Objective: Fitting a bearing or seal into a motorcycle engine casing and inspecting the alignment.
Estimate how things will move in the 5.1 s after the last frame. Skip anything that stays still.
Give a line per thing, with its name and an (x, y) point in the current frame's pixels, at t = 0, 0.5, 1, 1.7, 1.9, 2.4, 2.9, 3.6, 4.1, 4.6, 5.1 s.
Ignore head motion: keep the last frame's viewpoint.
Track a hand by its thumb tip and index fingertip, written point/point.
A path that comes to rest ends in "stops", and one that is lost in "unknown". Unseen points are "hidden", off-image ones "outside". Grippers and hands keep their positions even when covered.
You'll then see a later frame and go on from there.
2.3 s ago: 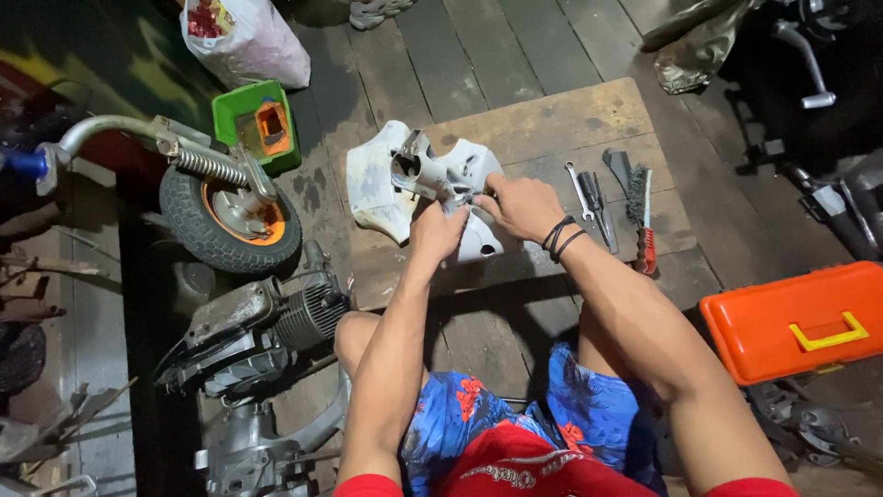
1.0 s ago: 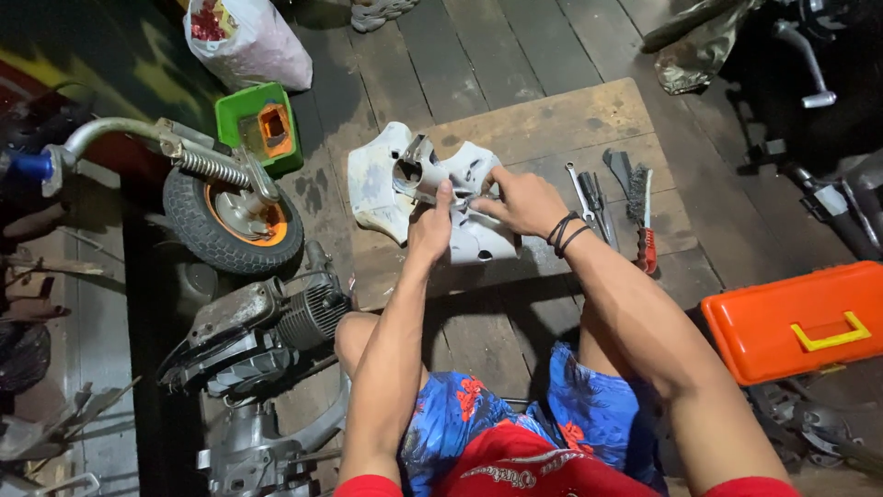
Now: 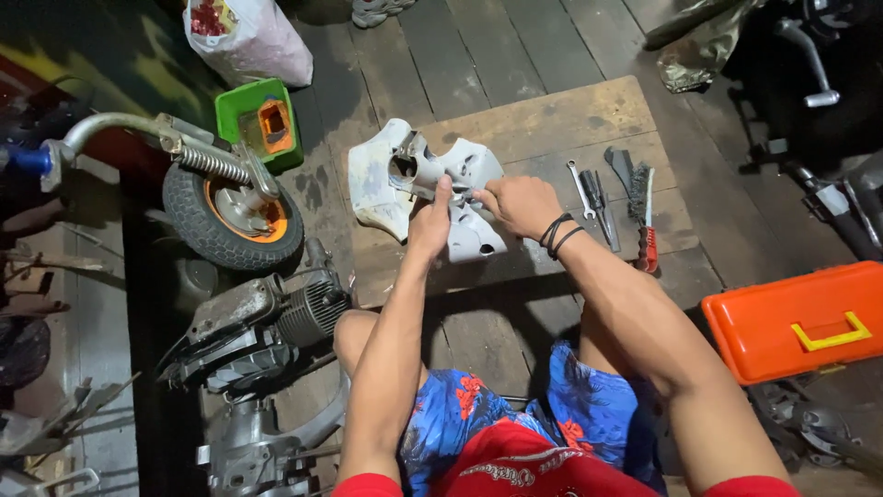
small metal hand tool: (472, 195) (464, 190) (465, 189) (487, 178) (468, 184) (489, 176) (480, 186) (483, 189) (507, 183) (509, 192) (516, 193)
left hand: (448, 174)/(449, 213) (421, 151)/(435, 181) (426, 164)/(442, 195) (426, 166)/(442, 202) (426, 168)/(441, 202) (416, 166)/(432, 200) (418, 164)/(437, 194) (433, 174)/(452, 207) (427, 183)/(441, 206) (428, 184)/(444, 208) (450, 177)/(432, 193)
right hand: (480, 190)/(500, 205) (473, 191)/(480, 184) (476, 188)/(482, 188) (489, 176)/(501, 178) (481, 181)/(487, 181) (495, 179)/(504, 179) (485, 189)/(498, 184) (489, 192)/(501, 189) (516, 183)/(529, 176) (518, 194)/(530, 188) (530, 199)/(542, 193)

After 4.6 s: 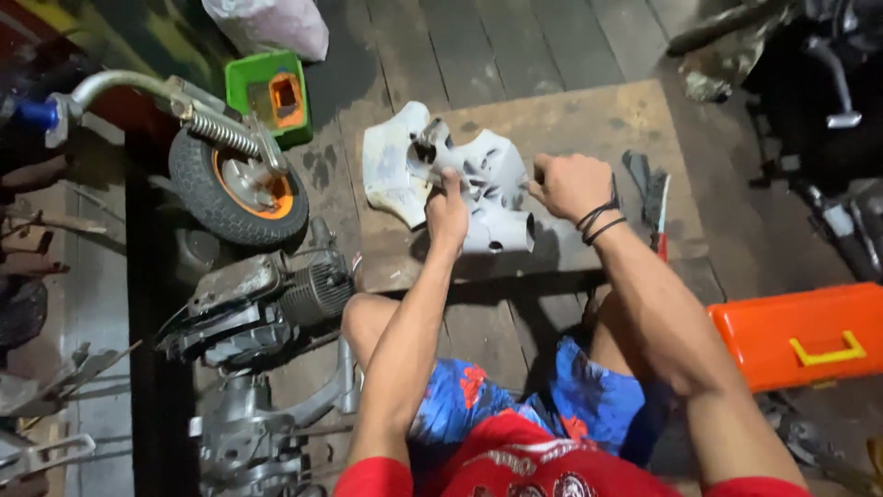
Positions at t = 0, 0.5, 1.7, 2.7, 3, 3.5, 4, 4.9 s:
grey cast metal scooter handlebar housing: (473, 181) (463, 174) (453, 177) (463, 174) stops
small metal hand tool: (527, 184) (533, 185) (483, 218) (495, 219) (492, 213) (496, 217) (493, 211) (499, 218)
left hand: (449, 168)/(460, 195) (471, 163)/(449, 179) (450, 144)/(431, 169) (463, 146)/(444, 170) (456, 146)/(441, 173) stops
right hand: (536, 186)/(549, 181) (548, 192)/(560, 186) (500, 218)/(498, 215) (503, 214)/(514, 217) (510, 212)/(510, 209) (504, 222)/(512, 214) (507, 218)/(515, 210) (516, 213)/(515, 211)

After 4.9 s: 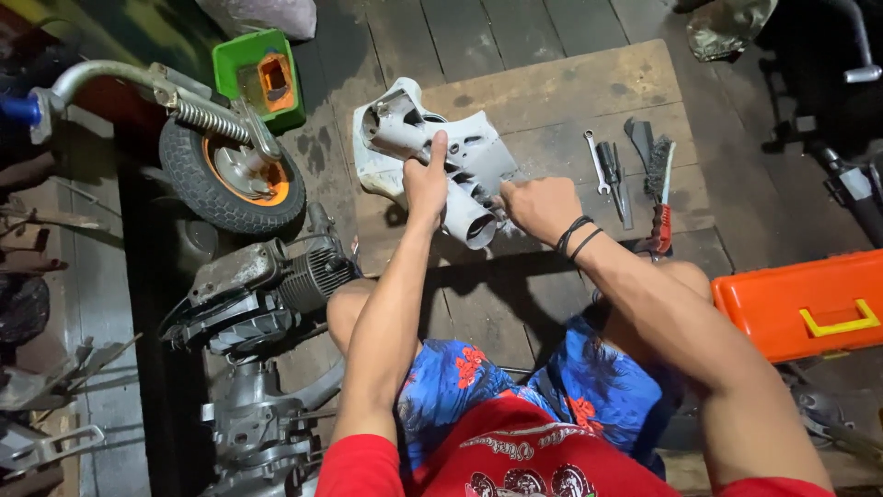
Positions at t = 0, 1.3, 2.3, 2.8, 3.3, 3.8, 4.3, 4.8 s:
small metal hand tool: (497, 202) (500, 206) (504, 206) (514, 190) (501, 195) stops
left hand: (447, 127)/(434, 157) (449, 128)/(429, 156) (457, 136)/(439, 165) (459, 134)/(439, 161) (460, 136)/(442, 162) (462, 135)/(441, 163) (457, 134)/(443, 161) (461, 140)/(447, 160)
right hand: (514, 196)/(513, 193) (514, 200)/(517, 196) (520, 194)/(512, 187) (523, 198)/(530, 186) (511, 197)/(511, 187) (507, 186)/(509, 182) (516, 187)/(517, 188) (511, 191)/(512, 189)

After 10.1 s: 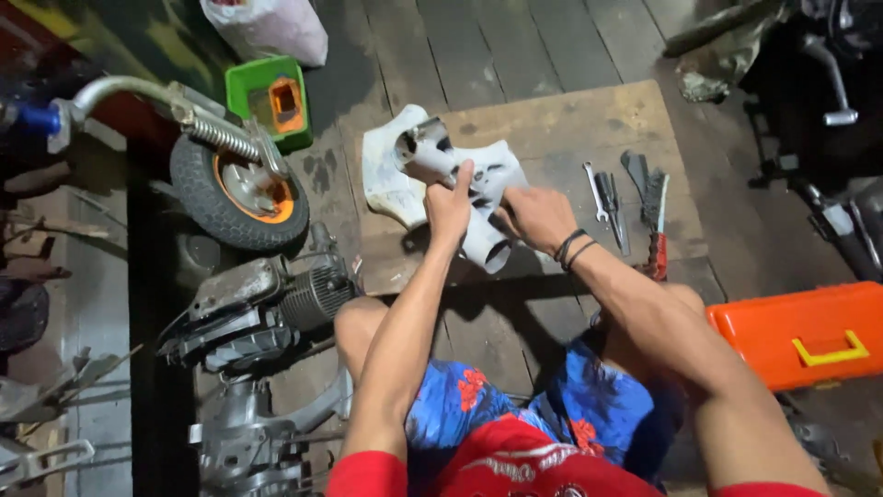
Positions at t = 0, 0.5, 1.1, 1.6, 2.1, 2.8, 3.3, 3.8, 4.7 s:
grey cast metal scooter handlebar housing: (472, 182) (464, 185) (457, 178) (444, 180) (489, 207) (511, 201) (452, 176) (469, 185) (481, 181)
small metal hand tool: (497, 213) (531, 212) (566, 164) (571, 176) (613, 139) (600, 128) (597, 129) (592, 129) (605, 133)
left hand: (473, 162)/(464, 193) (461, 162)/(445, 180) (458, 163)/(434, 177) (429, 158)/(414, 177) (515, 231)/(482, 212) (537, 223)/(505, 213) (432, 183)/(408, 171) (389, 175)/(413, 170) (423, 173)/(448, 177)
right hand: (502, 209)/(514, 208) (550, 205)/(557, 206) (572, 178)/(582, 166) (576, 182)/(586, 175) (611, 140)/(605, 149) (599, 130)/(583, 135) (593, 133)/(582, 139) (588, 139)/(584, 150) (603, 141)/(590, 147)

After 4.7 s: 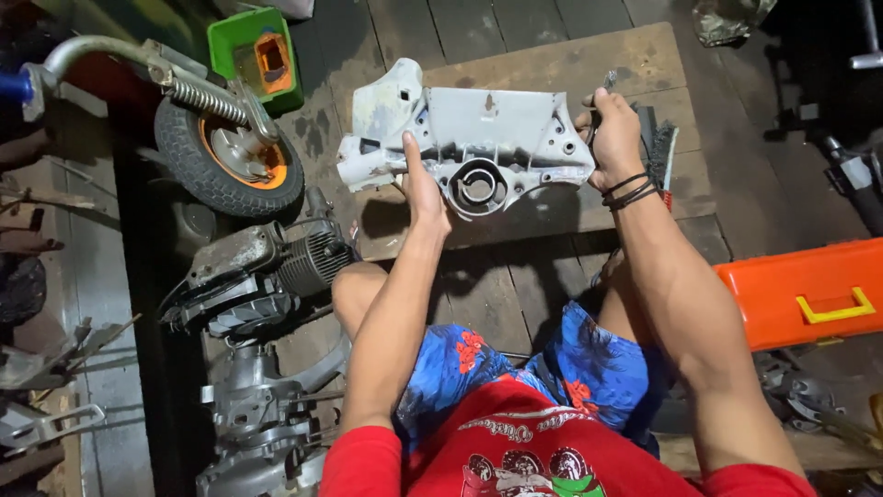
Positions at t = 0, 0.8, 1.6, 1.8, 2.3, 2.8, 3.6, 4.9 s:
grey cast metal scooter handlebar housing: (472, 145) (434, 130) (425, 126) (424, 128) (410, 130) (420, 133) (413, 141) (420, 149)
small metal hand tool: (607, 86) (520, 140) (493, 155) (498, 143) (520, 155) (496, 149) (492, 155) (498, 162)
left hand: (406, 139)/(436, 143) (357, 114)/(396, 138) (347, 117)/(376, 161) (347, 118)/(377, 161) (349, 124)/(369, 154) (351, 130)/(373, 156) (342, 129)/(363, 170) (360, 135)/(375, 165)
right hand: (605, 95)/(591, 103) (527, 146)/(528, 131) (503, 161)/(511, 158) (504, 149)/(511, 146) (519, 167)/(531, 167) (507, 158)/(521, 158) (498, 167)/(511, 167) (497, 177)/(503, 175)

